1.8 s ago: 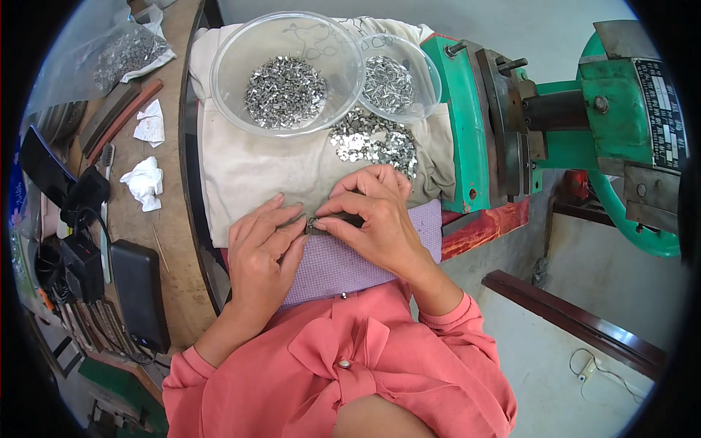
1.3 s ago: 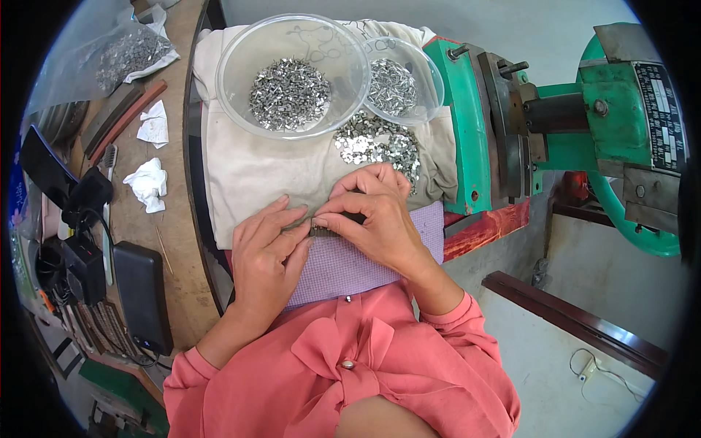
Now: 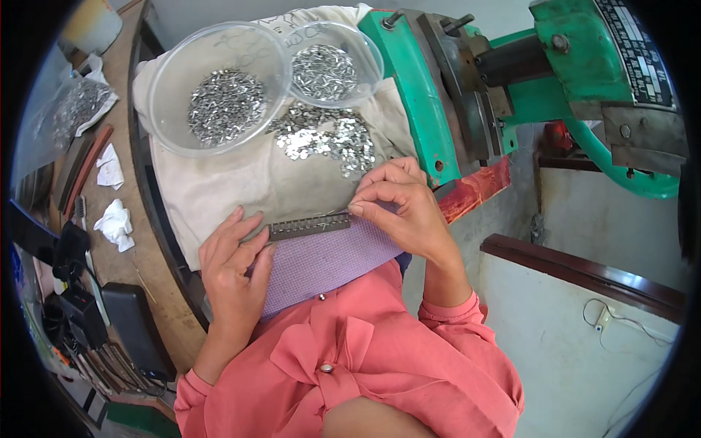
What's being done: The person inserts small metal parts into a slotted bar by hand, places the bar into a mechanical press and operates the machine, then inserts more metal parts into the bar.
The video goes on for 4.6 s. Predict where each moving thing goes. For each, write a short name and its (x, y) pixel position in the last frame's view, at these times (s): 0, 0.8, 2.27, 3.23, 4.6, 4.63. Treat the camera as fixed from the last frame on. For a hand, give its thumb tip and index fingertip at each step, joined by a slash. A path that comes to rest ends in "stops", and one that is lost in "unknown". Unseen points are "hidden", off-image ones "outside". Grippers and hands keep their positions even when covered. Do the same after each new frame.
right hand: (355, 210)/(355, 205) (333, 220)/(336, 211) (345, 219)/(346, 210) (339, 220)/(343, 211) (359, 85)/(365, 79) (357, 73)/(361, 67)

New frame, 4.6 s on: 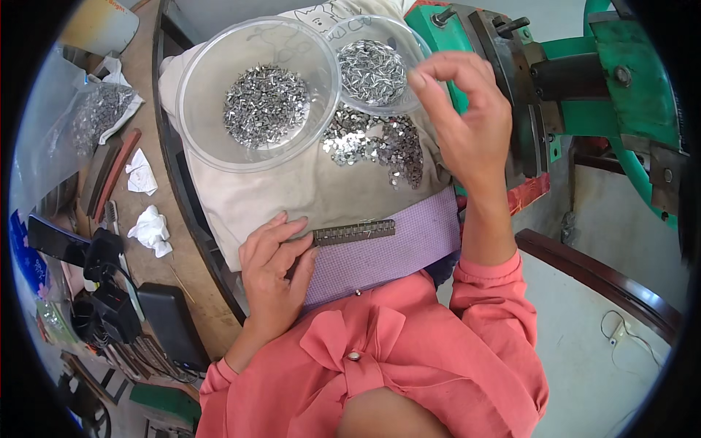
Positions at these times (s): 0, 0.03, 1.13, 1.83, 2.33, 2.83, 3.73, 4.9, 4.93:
slotted dark metal bar: (349, 233) (349, 233) (332, 233) (347, 232) (347, 229) (345, 231) (345, 230) hidden hidden
left hand: (308, 254)/(306, 243) (308, 254)/(306, 244) (312, 261)/(307, 244) (303, 257)/(304, 238) (304, 256)/(315, 237) (303, 256)/(304, 227) (302, 257)/(304, 228) unknown
right hand: (409, 91)/(416, 85) (407, 77)/(411, 70) (325, 231)/(327, 224) (423, 157)/(425, 152) (418, 49)/(423, 38) (375, 251)/(361, 239) (409, 216)/(414, 210) (373, 226)/(375, 217) (373, 226)/(376, 217)

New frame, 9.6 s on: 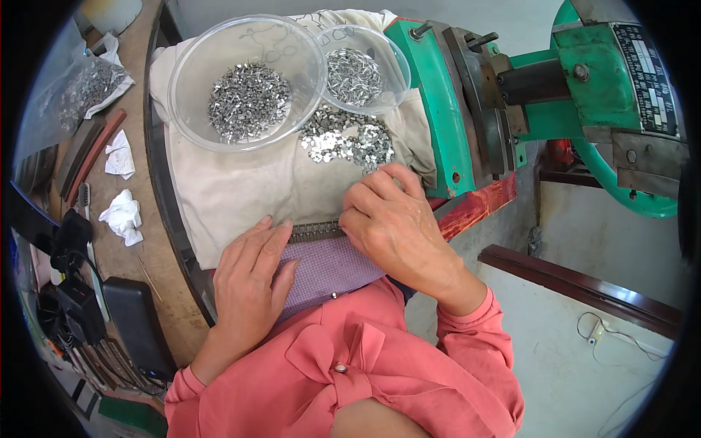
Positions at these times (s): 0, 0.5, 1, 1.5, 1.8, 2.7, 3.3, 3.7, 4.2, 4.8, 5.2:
slotted dark metal bar: (318, 231) (317, 231) (324, 231) (316, 232) (313, 235) (311, 231) (337, 227) (288, 230) (314, 234) stops
flat plain metal bar: hidden hidden hidden hidden hidden (449, 206) (449, 206) (449, 206) (449, 206) (437, 213) (442, 209)
left hand: (286, 267)/(287, 226) (286, 267)/(286, 224) (282, 268)/(284, 225) (284, 265)/(286, 224) (280, 264)/(283, 228) (273, 249)/(270, 231) (276, 246)/(272, 228) (250, 245)/(246, 230) (273, 255)/(268, 243) (278, 253)/(273, 243) (278, 250)/(272, 243)
right hand: (354, 229)/(356, 225) (352, 226)/(355, 223) (390, 84)/(395, 84) (352, 234)/(353, 227) (346, 246)/(344, 238) (397, 300)/(415, 294) unknown

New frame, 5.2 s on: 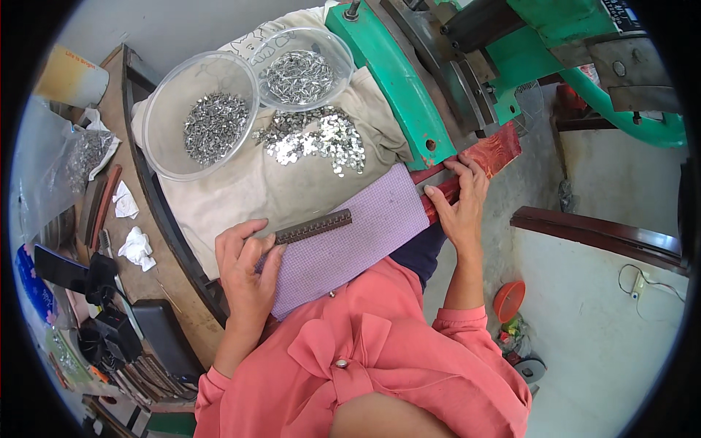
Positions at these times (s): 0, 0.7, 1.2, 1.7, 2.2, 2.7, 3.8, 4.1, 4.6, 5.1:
slotted dark metal bar: (308, 229) (308, 228) (308, 229) (308, 229) (306, 230) (299, 229) (302, 228) (308, 242) (382, 213) (489, 138)
flat plain metal bar: (437, 181) (441, 187) (441, 189) (437, 194) (428, 194) (355, 211) (311, 230) (315, 242) (397, 206) (496, 137)
right hand: (426, 189)/(447, 162) (445, 199)/(450, 183) (447, 202)/(454, 191) (440, 208)/(450, 194) (432, 208)/(442, 193) (372, 223)/(376, 202) (337, 233)/(335, 206) (341, 244)/(339, 221) (408, 215)/(421, 198) (486, 162)/(503, 155)

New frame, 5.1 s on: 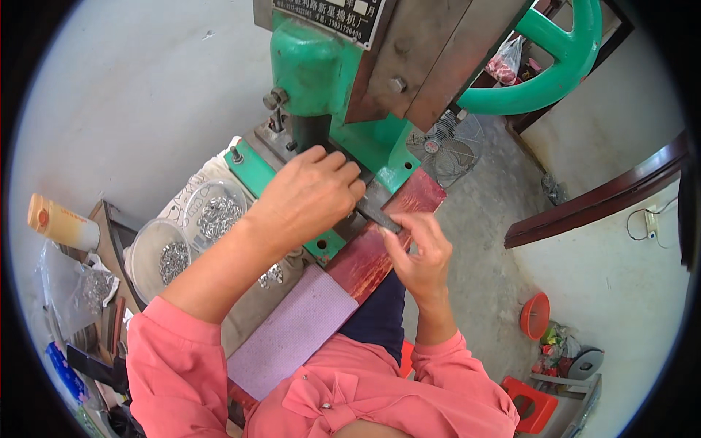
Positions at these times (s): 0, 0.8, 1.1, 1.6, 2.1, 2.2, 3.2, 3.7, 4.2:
slotted dark metal bar: (369, 212) (330, 186) (329, 185) (337, 194) (337, 194) (339, 194) (321, 170) (313, 174) (315, 170)
flat plain metal bar: (372, 210) (327, 182) (327, 183) (336, 192) (338, 192) (339, 192) (323, 168) (315, 172) (317, 168)
left hand: (339, 198)/(336, 196) (332, 237)/(347, 201) (334, 239)/(345, 203) (336, 237)/(310, 180) (343, 231)/(302, 173) (346, 229)/(304, 172) (323, 187)/(286, 142) stops
right hand: (383, 231)/(394, 219) (366, 178)/(361, 165) (353, 173)/(353, 175) (373, 163)/(370, 155) (576, 75)/(572, 70) (578, 64)/(575, 64) (595, 8)/(590, 17) (592, 39)/(590, 35) unknown

